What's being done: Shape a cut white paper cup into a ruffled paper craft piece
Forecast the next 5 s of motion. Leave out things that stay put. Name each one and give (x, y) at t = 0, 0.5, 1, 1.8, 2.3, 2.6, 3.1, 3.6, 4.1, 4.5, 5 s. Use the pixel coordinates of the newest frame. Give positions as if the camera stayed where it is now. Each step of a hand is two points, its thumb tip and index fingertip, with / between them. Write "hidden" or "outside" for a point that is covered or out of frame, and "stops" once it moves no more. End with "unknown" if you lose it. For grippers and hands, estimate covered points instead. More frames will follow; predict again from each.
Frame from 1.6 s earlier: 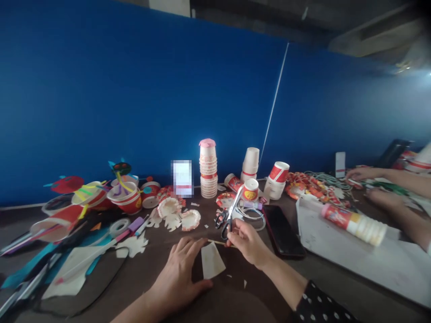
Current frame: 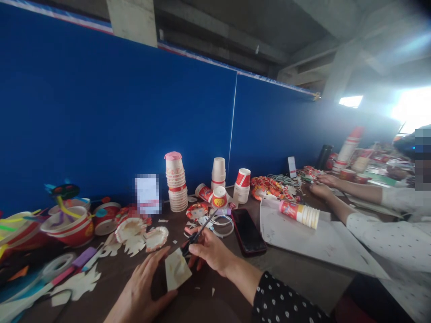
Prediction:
cut white paper cup piece: (177, 269) (176, 269) (175, 266) (175, 265) (175, 264) (174, 263) (174, 259) (179, 251) (180, 245) stops
left hand: (168, 285)/(167, 250) (168, 283)/(166, 249) (167, 279)/(165, 247) (168, 278)/(164, 247) (169, 277)/(165, 246) (170, 276)/(164, 245) (169, 276)/(162, 243) (173, 273)/(161, 237) (175, 253)/(177, 254) (175, 252)/(176, 256) (174, 253)/(175, 257)
right hand: (189, 249)/(189, 233) (193, 241)/(188, 231) (192, 246)/(185, 236) (194, 233)/(185, 241) (193, 239)/(188, 237) (187, 247)/(190, 234) (183, 253)/(191, 243) (184, 253)/(193, 237) (187, 248)/(195, 234) (188, 245)/(196, 233) (186, 248)/(194, 234)

